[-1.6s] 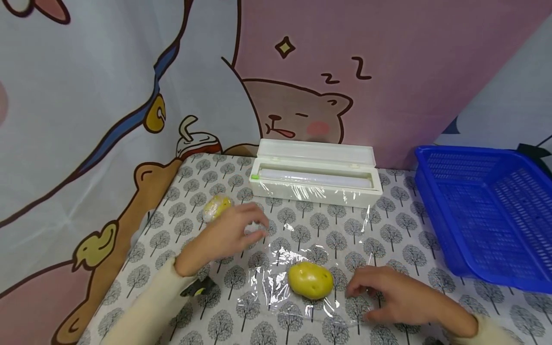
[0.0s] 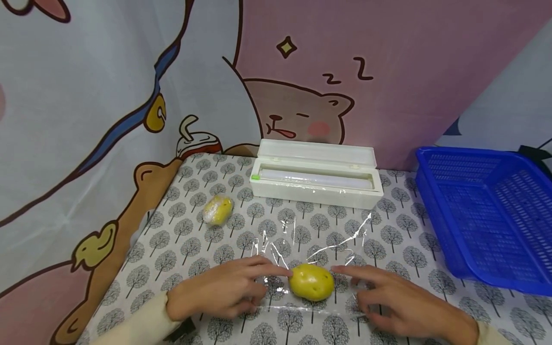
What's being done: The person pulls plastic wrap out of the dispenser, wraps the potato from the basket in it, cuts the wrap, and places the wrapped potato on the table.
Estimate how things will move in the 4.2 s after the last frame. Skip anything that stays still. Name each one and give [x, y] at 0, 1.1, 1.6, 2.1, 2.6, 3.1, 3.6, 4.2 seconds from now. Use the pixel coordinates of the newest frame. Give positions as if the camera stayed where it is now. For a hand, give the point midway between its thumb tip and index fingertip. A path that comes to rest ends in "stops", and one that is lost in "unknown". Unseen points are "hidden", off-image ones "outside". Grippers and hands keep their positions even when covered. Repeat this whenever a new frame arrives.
clear plastic wrap sheet: [311, 253] [313, 238] stops
left hand: [261, 308] [285, 266] [299, 260] [305, 262] [304, 263] stops
right hand: [373, 320] [352, 264] [337, 260] [330, 262] [329, 269] [328, 281] [323, 290] [324, 289]

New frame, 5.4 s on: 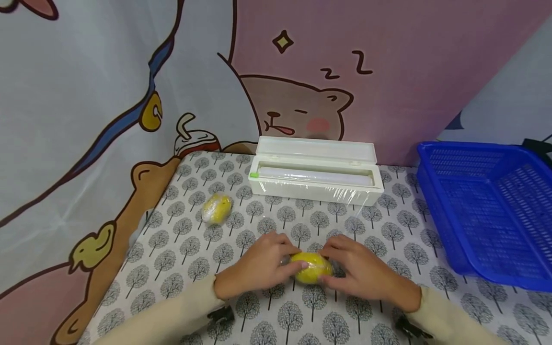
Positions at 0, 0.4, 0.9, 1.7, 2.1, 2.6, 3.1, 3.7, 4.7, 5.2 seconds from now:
yellow potato: [310, 267] [311, 262] [309, 257] [311, 246] [311, 243] [307, 238] [308, 232] [309, 226] stops
clear plastic wrap sheet: [312, 230] [313, 226] [312, 224] [311, 217] [311, 215] [310, 213] [309, 210] stops
left hand: [310, 261] [310, 256] [306, 254] [314, 247] [314, 246] [310, 236] [309, 229] [312, 228] [312, 222] [308, 224]
right hand: [322, 269] [322, 258] [321, 261] [320, 245] [319, 240] [316, 239] [315, 231] [317, 222] [316, 221] [314, 229]

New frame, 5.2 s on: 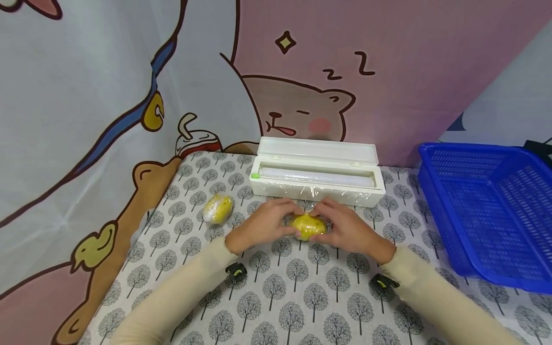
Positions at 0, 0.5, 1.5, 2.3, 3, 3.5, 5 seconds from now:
clear plastic wrap sheet: [310, 208] [309, 208] [297, 213] [299, 213] [287, 213] stops
left hand: [309, 225] [306, 224] [268, 179] stops
right hand: [316, 230] [315, 230] [312, 230] [312, 229] [305, 200] [280, 176] [260, 177]

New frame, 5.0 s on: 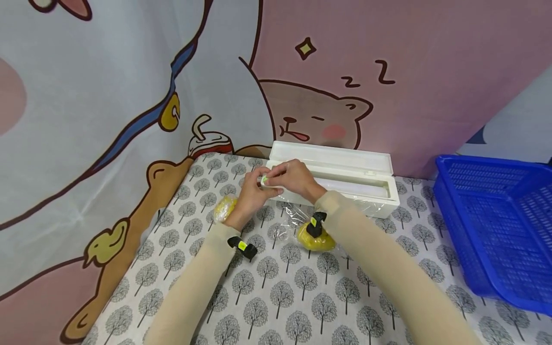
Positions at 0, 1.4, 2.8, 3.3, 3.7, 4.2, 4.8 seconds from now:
right hand: [271, 181] [280, 182] [294, 184] [298, 185] [322, 189] [327, 190] [329, 190]

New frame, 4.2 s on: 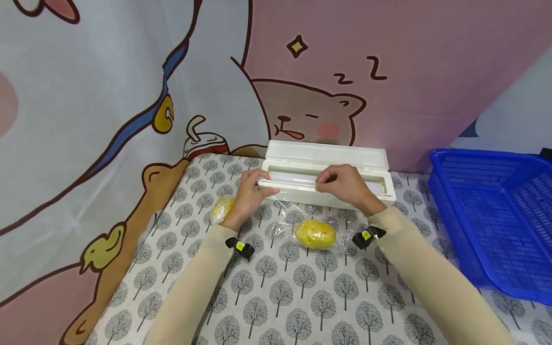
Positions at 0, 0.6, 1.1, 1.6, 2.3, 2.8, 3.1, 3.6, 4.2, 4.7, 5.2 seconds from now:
right hand: [323, 187] [325, 187] [325, 187] [324, 188] [335, 189] [350, 191] [355, 190] [355, 190] [360, 192] [367, 192] [379, 195]

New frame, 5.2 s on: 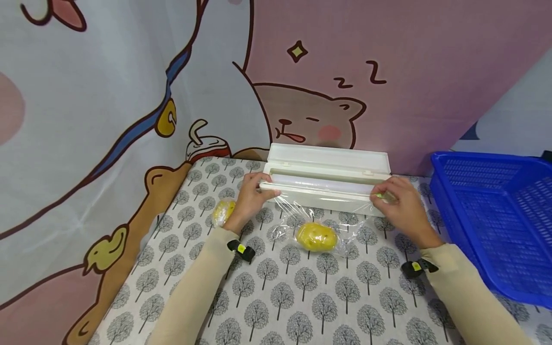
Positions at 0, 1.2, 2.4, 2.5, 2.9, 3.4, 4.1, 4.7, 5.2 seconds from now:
clear plastic wrap sheet: [317, 221] [317, 221] [318, 222] [318, 222] [317, 222] [317, 222] [317, 221] [316, 226] [318, 235]
green slide cutter: [379, 196] [389, 195] stops
left hand: [281, 188] [282, 189] [282, 187] [282, 186] [275, 188] [280, 196] [284, 194] [281, 200] [277, 221]
right hand: [379, 197] [394, 196] [388, 210] [386, 209] [380, 207] [376, 207] [375, 212] [380, 215] [386, 235]

